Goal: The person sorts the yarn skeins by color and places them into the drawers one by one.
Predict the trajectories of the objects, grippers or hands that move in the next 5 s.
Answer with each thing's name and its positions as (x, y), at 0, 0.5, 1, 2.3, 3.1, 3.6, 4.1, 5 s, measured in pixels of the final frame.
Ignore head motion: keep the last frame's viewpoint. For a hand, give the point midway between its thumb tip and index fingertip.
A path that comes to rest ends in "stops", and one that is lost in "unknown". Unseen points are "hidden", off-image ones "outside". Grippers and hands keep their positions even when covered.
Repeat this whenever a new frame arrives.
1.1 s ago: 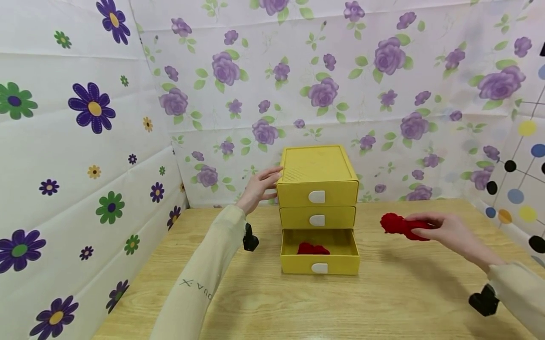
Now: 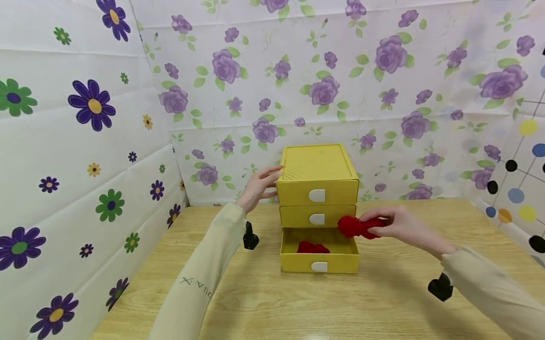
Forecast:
red yarn skein: (361, 227) (340, 231) (335, 231) (328, 244) (328, 244) (328, 244) (328, 244) (328, 236)
right hand: (358, 224) (338, 227) (332, 228) (331, 226) (326, 249) (325, 260) (322, 262) (320, 253)

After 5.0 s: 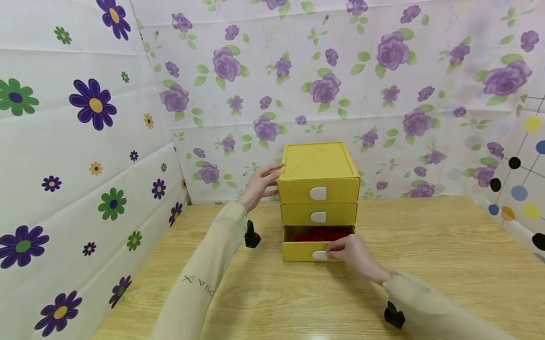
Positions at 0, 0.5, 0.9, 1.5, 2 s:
yellow drawer with white handle: (320, 248) (320, 242) (319, 238) stops
right hand: (322, 251) (322, 243) (320, 239) stops

